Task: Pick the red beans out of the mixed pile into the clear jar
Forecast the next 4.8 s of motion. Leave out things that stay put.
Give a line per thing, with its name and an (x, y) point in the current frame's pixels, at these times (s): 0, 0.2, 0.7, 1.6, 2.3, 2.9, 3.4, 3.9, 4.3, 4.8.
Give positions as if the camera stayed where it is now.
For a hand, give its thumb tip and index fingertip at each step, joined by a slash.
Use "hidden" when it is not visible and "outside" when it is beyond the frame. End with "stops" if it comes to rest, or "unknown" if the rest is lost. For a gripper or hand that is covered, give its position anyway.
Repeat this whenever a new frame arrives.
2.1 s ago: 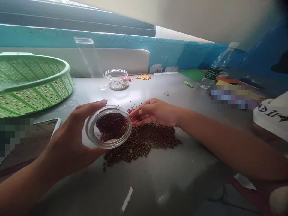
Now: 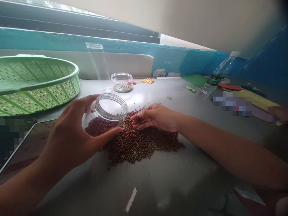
clear plastic jar with red beans: (105, 116) (105, 117) (106, 118) (109, 119) (109, 118) (109, 118) (107, 120) (113, 125) (119, 128) (116, 124)
left hand: (117, 128)/(97, 96) (118, 128)/(98, 96) (119, 130)/(100, 98) (120, 131)/(102, 99) (120, 131)/(101, 98) (119, 131)/(102, 98) (121, 133)/(102, 99) (122, 136)/(112, 102) (127, 138)/(118, 103) (125, 136)/(110, 101)
right hand: (137, 116)/(133, 121) (137, 116)/(133, 119) (139, 126)/(129, 121) (142, 126)/(129, 117) (135, 129)/(128, 132) (134, 129)/(131, 132) (142, 101)/(134, 108) (146, 112)/(135, 98) (148, 103)/(138, 85) (132, 107)/(107, 76)

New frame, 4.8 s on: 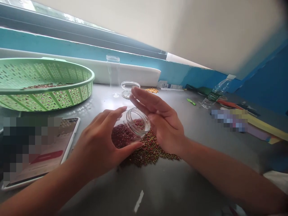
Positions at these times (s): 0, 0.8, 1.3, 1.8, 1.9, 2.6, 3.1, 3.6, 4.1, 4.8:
clear plastic jar with red beans: (130, 128) (120, 121) (121, 121) (121, 122) (122, 122) (122, 121) stops
left hand: (136, 140)/(127, 108) (128, 131)/(116, 102) unknown
right hand: (149, 116)/(136, 91) (152, 123)/(133, 121) (143, 133)/(138, 130) (143, 136)/(139, 137) (142, 134)/(137, 135) (140, 134)/(134, 131) (138, 139)/(133, 139) (137, 141)/(134, 142) (142, 115)/(139, 117) (152, 107)/(137, 93)

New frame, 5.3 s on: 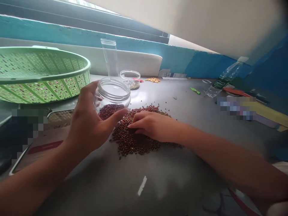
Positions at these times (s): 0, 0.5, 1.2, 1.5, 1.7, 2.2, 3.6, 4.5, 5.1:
clear plastic jar with red beans: (112, 100) (115, 103) (118, 105) (122, 108) (123, 108) (119, 104) (118, 105) stops
left hand: (127, 113)/(99, 83) (127, 114)/(106, 85) (128, 116)/(111, 87) (131, 121)/(118, 88) (131, 120)/(117, 87) (127, 114)/(109, 85) (127, 116)/(111, 86) unknown
right hand: (136, 132)/(129, 133) (139, 124)/(132, 122) (138, 119)/(132, 116) (144, 98)/(138, 93) (142, 100)/(137, 93) (135, 131)/(129, 133) (137, 118)/(133, 112) (144, 133)/(138, 129) (139, 129)/(134, 131)

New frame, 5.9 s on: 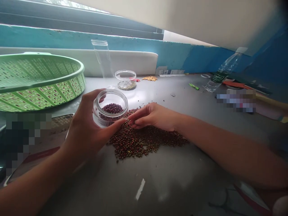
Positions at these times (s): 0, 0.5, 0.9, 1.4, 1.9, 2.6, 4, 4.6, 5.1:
right hand: (135, 124)/(127, 120) (136, 123)/(128, 121) (136, 127)/(126, 123) (138, 129)/(126, 123) (138, 129)/(126, 125) (135, 126)/(122, 125) (139, 124)/(126, 118) stops

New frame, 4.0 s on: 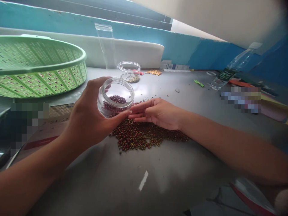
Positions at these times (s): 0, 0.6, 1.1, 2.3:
right hand: (143, 118)/(130, 110) (142, 119)/(131, 110) (136, 120)/(130, 111) (138, 103)/(128, 100)

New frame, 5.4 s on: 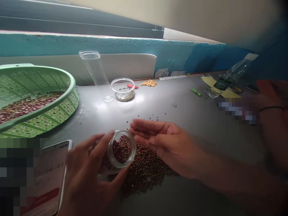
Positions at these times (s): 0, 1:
left hand: (123, 160)/(110, 134) (129, 161)/(101, 131)
right hand: (145, 145)/(133, 123) (149, 151)/(115, 136)

